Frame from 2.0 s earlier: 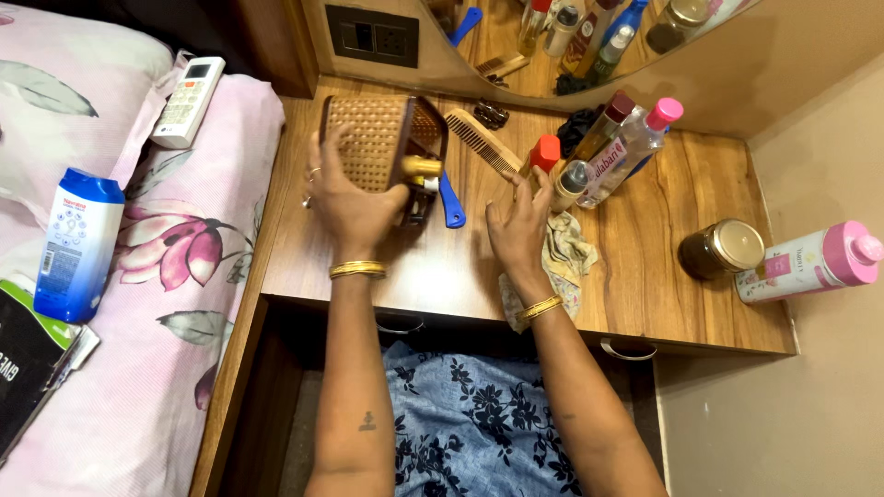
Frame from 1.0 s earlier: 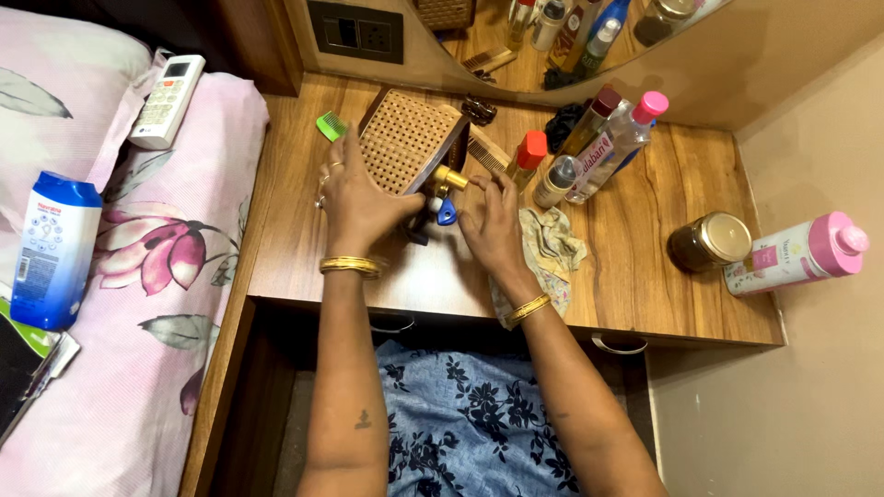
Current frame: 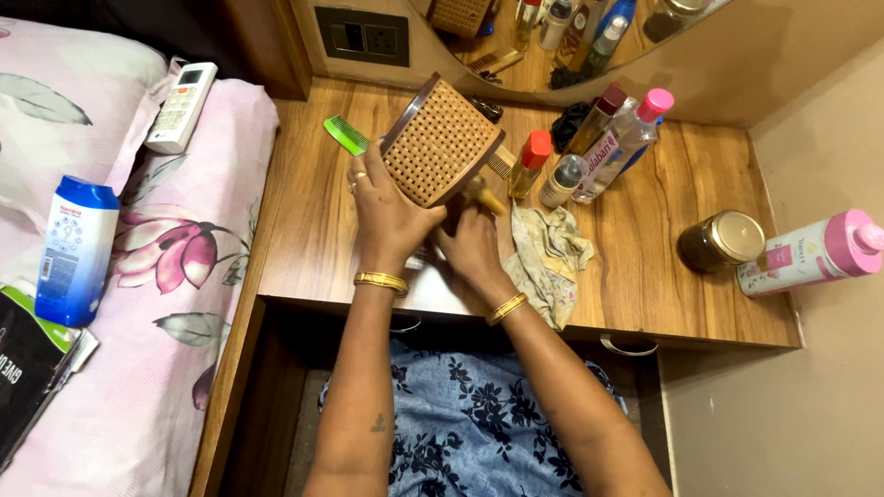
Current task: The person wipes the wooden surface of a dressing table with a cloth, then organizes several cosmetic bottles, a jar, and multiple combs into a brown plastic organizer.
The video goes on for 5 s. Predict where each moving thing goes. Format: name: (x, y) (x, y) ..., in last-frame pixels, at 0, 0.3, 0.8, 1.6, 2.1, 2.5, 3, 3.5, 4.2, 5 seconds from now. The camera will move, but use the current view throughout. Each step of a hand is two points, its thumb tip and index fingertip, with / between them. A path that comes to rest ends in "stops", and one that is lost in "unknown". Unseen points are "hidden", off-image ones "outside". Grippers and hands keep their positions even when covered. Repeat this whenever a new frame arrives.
brown woven plastic organizer: (439, 142) (441, 143) (422, 137) (408, 121) (421, 124) (375, 112) (378, 116) (416, 151) (426, 155) (371, 136)
tall gold spray bottle: (483, 196) (560, 243) stops
orange tube: hidden hidden hidden hidden hidden hidden (426, 138) (449, 188) (461, 196) (463, 201)
small yellow box: hidden (469, 190) (461, 191) (460, 214) (462, 216) (462, 217) (465, 218) (475, 227) stops
small dark green bottle with white cap: hidden hidden (446, 216) (436, 236) stops
left hand: (440, 206)/(377, 136) (444, 205)/(384, 138) (426, 199)/(357, 132) (416, 191)/(336, 128) (433, 195)/(364, 130) (389, 174)/(303, 131) (321, 172)/(313, 138) (358, 179)/(331, 127) (390, 184)/(345, 130) (398, 183)/(326, 126)
right hand: (433, 227)/(460, 210) (439, 228)/(482, 189) (442, 233)/(480, 192) (465, 238)/(480, 202) (464, 243)/(483, 202) (465, 242)/(483, 202) (465, 243)/(486, 201) (500, 199)/(501, 194) (465, 204)/(480, 197) (492, 204)/(497, 200)

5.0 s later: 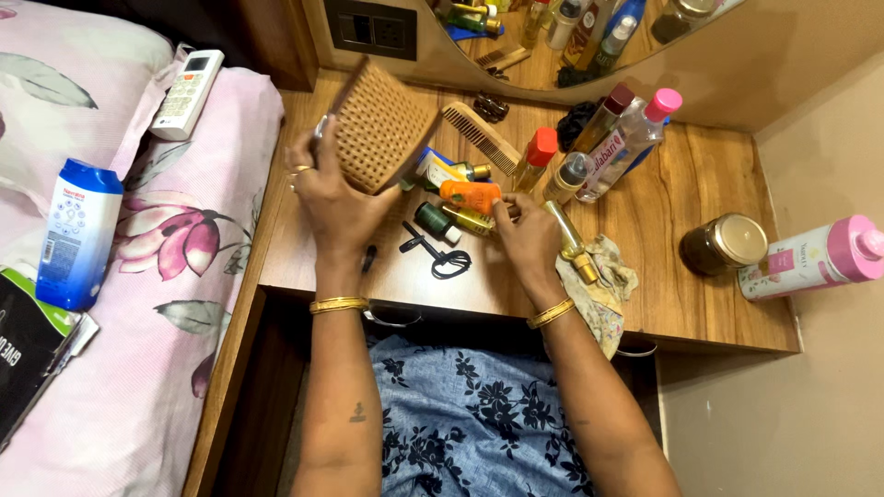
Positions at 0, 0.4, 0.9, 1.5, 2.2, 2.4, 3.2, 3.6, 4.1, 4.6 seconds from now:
brown woven plastic organizer: (378, 127) (371, 121) (403, 141) (424, 142) (422, 141) (422, 140) (425, 140) (428, 142) (424, 142) (419, 144)
tall gold spray bottle: (570, 242) (570, 242) (563, 224) (556, 208) (534, 215) (534, 218) (537, 204) (544, 200) (548, 186) (541, 174)
orange tube: (471, 196) (490, 205) stops
left hand: (404, 176)/(333, 116) (401, 164)/(328, 111) (378, 160)/(320, 119) (375, 154)/(335, 123) (368, 151)/(335, 128) (368, 151)/(335, 127) (372, 151)/(337, 129) (377, 151)/(344, 130) (373, 150)/(339, 129) (369, 152)/(336, 131)
right hand: (497, 200)/(502, 196) (512, 199)/(517, 192) (519, 206)/(533, 181) (544, 217)/(558, 188) (557, 182)/(574, 166) (562, 188)/(548, 190) (548, 206)/(559, 195) (546, 192)/(563, 168) (525, 205)/(569, 147) (533, 193)/(567, 136)

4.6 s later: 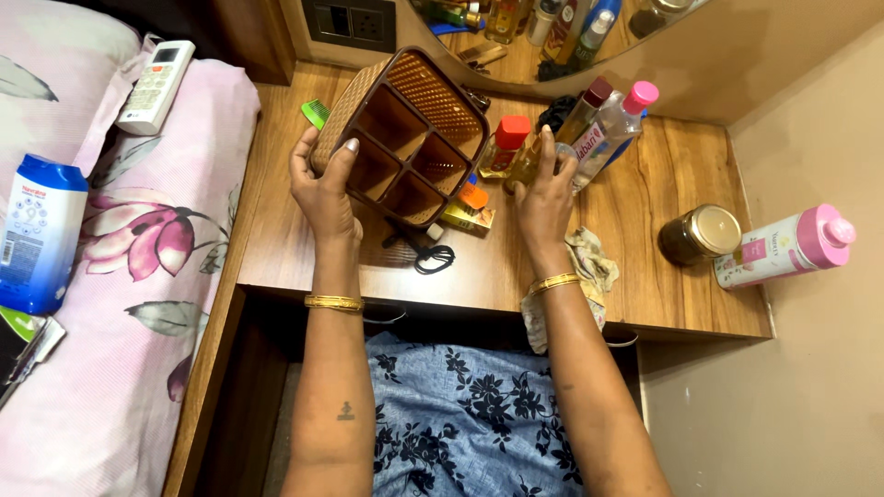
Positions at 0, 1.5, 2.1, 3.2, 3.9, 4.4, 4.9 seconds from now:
brown woven plastic organizer: (402, 138) (400, 148) (406, 166) (492, 246) (526, 258) (519, 261) (514, 252)
stained beige cloth: (573, 284) (547, 263) (547, 191) (577, 231) (588, 242) (596, 251) (590, 254)
tall gold spray bottle: (525, 166) (544, 160) stops
left hand: (352, 146)/(317, 126) (348, 142)/(316, 124) (341, 151)/(314, 117) (454, 221)/(449, 192) (480, 245)/(491, 199) (477, 250)/(488, 198) (470, 244)/(473, 205)
right hand: (518, 185)/(550, 128) (570, 238)/(570, 218) (551, 205)/(561, 182) (550, 242)/(549, 223) (577, 221)/(530, 215) (589, 236)/(537, 207) (510, 252)/(516, 265)

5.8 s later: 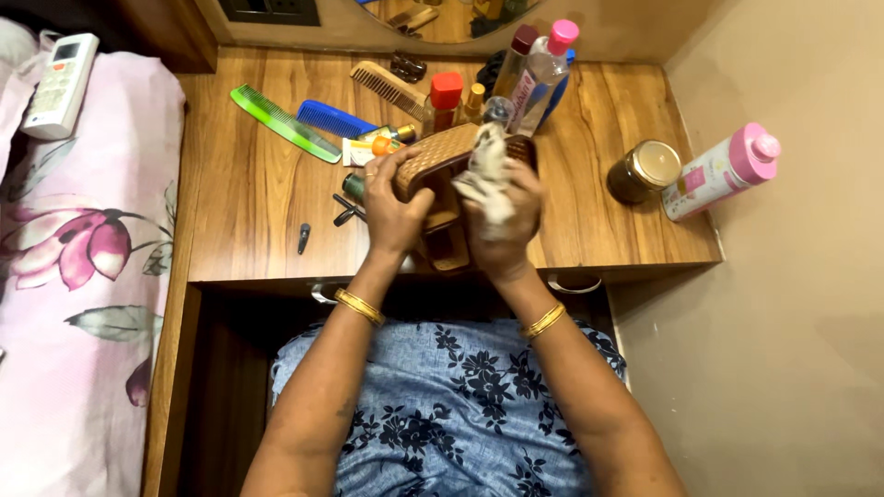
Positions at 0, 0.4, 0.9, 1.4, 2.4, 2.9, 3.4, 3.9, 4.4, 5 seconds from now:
brown woven plastic organizer: (459, 193) (456, 180) (471, 179) (467, 174) (463, 181) (469, 189) (474, 188) (471, 186) (471, 184) (462, 179)
stained beige cloth: (486, 179) (464, 187) (472, 206) (479, 214) (486, 192) (493, 192) stops
left hand: (424, 193)/(415, 154) (418, 184)/(407, 140) (442, 201)/(432, 149) (442, 193)/(432, 144) (441, 201)/(437, 149) (445, 200)/(444, 149) (445, 201)/(442, 150) (447, 202)/(445, 148) (446, 202)/(443, 149) (449, 189)/(432, 144)
right hand: (470, 202)/(483, 178) (444, 231)/(462, 181) (459, 225)/(461, 195) (463, 223)/(471, 188) (484, 177)/(493, 169) (477, 176)/(495, 177) (491, 186)/(494, 188) (482, 175)/(496, 176) (483, 187)/(503, 184) (480, 180)/(497, 165)

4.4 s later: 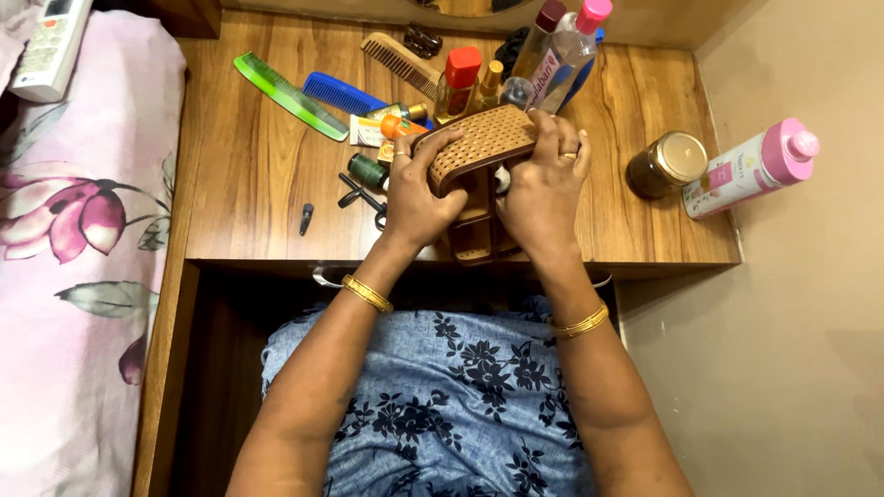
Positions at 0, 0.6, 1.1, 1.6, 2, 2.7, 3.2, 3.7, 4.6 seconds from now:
brown woven plastic organizer: (483, 174) (475, 167) (471, 170) (472, 170) (475, 168) (481, 177) (480, 167) (488, 169) (499, 272)
stained beige cloth: (503, 178) (507, 180) (562, 158) (503, 184) (501, 204) (482, 229) (492, 216) (503, 202) (536, 217)
left hand: (456, 191)/(456, 135) (459, 178)/(444, 129) (437, 151)/(420, 119) (440, 153)/(423, 123) (439, 170)/(429, 124) (432, 168)/(430, 123) (436, 177)/(433, 127) (431, 162)/(429, 120) (501, 215)/(468, 219)
right hand: (495, 176)/(516, 175) (493, 169)/(512, 154) (583, 177)/(602, 152) (503, 195)/(522, 179) (453, 249)/(454, 219) (465, 204)/(445, 204) (435, 222)/(438, 212) (473, 209)/(500, 206) (530, 234)/(531, 235)

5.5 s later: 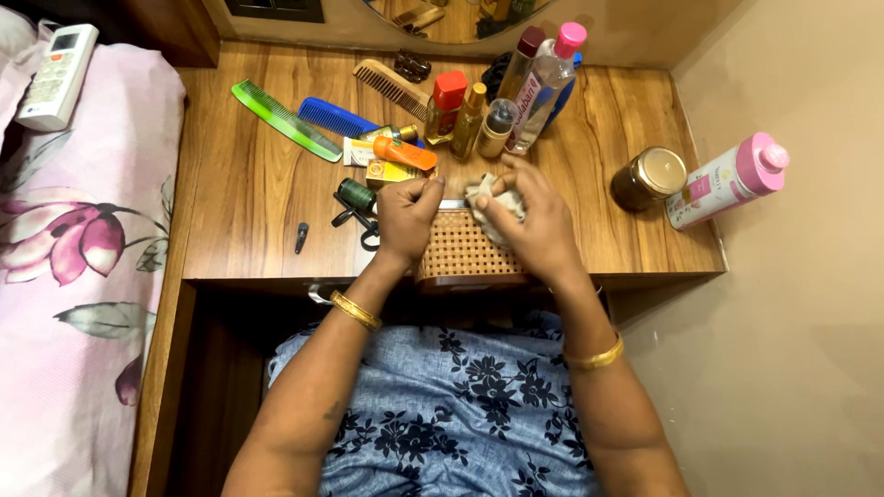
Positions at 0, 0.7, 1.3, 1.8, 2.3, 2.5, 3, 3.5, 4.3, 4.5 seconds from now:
brown woven plastic organizer: (472, 243) (498, 241) (488, 243) (500, 236) (503, 241) (497, 237) (497, 243) (484, 229) (489, 222) (479, 227)
stained beige cloth: (495, 204) (526, 187) (504, 187) (520, 177) (565, 185) (560, 183) (536, 185) (494, 179) (544, 172) (529, 170)
left hand: (439, 179)/(425, 215) (450, 184)/(440, 222) (454, 184)/(445, 217) (443, 182)/(429, 218) (452, 181)/(442, 208) (463, 192)/(452, 207) (464, 188)/(456, 197) (441, 175)/(434, 210) (429, 171)/(435, 190) (435, 180)/(447, 189)
right hand: (484, 201)/(501, 194) (532, 179)/(514, 169) (482, 216)/(494, 170) (551, 177)/(523, 180) (569, 167)/(554, 191) (556, 165)/(542, 190) (527, 171)/(536, 172) (491, 216)/(494, 165) (537, 173)/(534, 154) (521, 178)/(527, 152)

